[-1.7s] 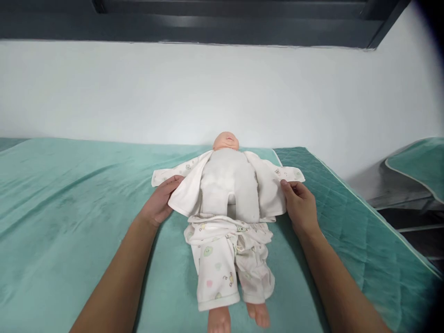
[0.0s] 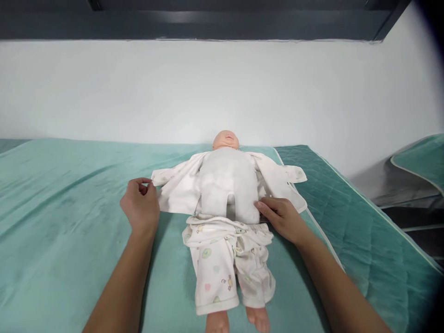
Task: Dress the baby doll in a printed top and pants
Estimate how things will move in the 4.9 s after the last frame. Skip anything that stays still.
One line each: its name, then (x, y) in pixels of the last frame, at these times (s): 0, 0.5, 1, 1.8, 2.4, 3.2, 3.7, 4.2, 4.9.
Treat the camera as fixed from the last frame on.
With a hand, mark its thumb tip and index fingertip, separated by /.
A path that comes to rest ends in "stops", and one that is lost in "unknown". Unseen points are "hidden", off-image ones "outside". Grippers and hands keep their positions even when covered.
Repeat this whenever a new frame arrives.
baby doll: (228, 173) (228, 173) (228, 173) (228, 173) (228, 173) (228, 173) (228, 173) (228, 173) (229, 159)
white printed baby top: (273, 179) (271, 170) stops
white printed baby pants: (229, 253) (229, 253) (229, 252) (227, 232) (226, 231) (228, 231) (228, 231) (228, 231) (232, 225)
left hand: (150, 186)/(151, 183) (164, 185)/(164, 182) (204, 200)/(197, 211) (198, 185)/(193, 188) (201, 187)/(197, 191) (204, 203)/(202, 194) (201, 199)/(198, 197) (201, 193)/(204, 187) (207, 183)/(206, 176)
right hand: (256, 203)/(267, 219) (260, 203)/(266, 220) (259, 233)/(263, 229) (256, 195)/(263, 199) (252, 177)/(255, 183) (256, 195)/(259, 197) (256, 194)/(260, 199) (252, 190)/(254, 189) (256, 182)/(252, 177)

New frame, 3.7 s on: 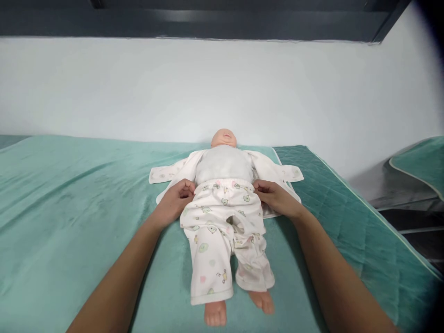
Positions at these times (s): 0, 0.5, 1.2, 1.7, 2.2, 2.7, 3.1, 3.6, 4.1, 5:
left hand: (198, 197)/(194, 194) (198, 191)/(201, 185) (203, 181)/(202, 174) (202, 191)/(209, 179) (200, 200)/(209, 183) (205, 203)/(212, 182) (210, 197)/(213, 180) (210, 190)/(212, 176) (211, 191)/(212, 178) (202, 190)/(201, 184)
right hand: (251, 192)/(255, 197) (249, 189)/(250, 188) (252, 180)/(248, 175) (253, 192)/(253, 184) (252, 196)/(243, 187) (250, 202)/(243, 201) (246, 196)/(238, 192) (242, 191)/(237, 182) stops

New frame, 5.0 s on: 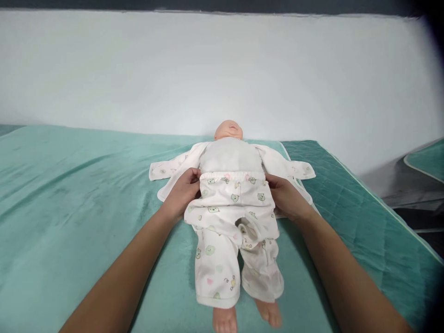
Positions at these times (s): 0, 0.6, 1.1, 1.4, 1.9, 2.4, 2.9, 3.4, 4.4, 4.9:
baby doll: (231, 156) (227, 132) stops
white printed baby pants: (231, 226) (231, 226) (230, 226) (230, 226) (230, 229) (227, 218) (230, 215) (226, 213) (231, 205) (228, 208)
left hand: (206, 187)/(205, 180) (206, 189)/(205, 183) (202, 181)/(201, 174) (204, 175)/(205, 172) (217, 185)/(216, 180) (214, 158)/(211, 160) (216, 159)/(214, 161) (214, 144)/(210, 149) (210, 141)/(210, 143) (209, 153)/(218, 146)
right hand: (254, 189)/(247, 180) (254, 186)/(247, 181) (263, 182)/(259, 182) (261, 177)/(261, 175) (248, 187)/(254, 183) (245, 163)/(251, 166) (245, 159)/(250, 164) (240, 146)/(245, 152) (242, 140)/(245, 145) (247, 147)/(237, 146)

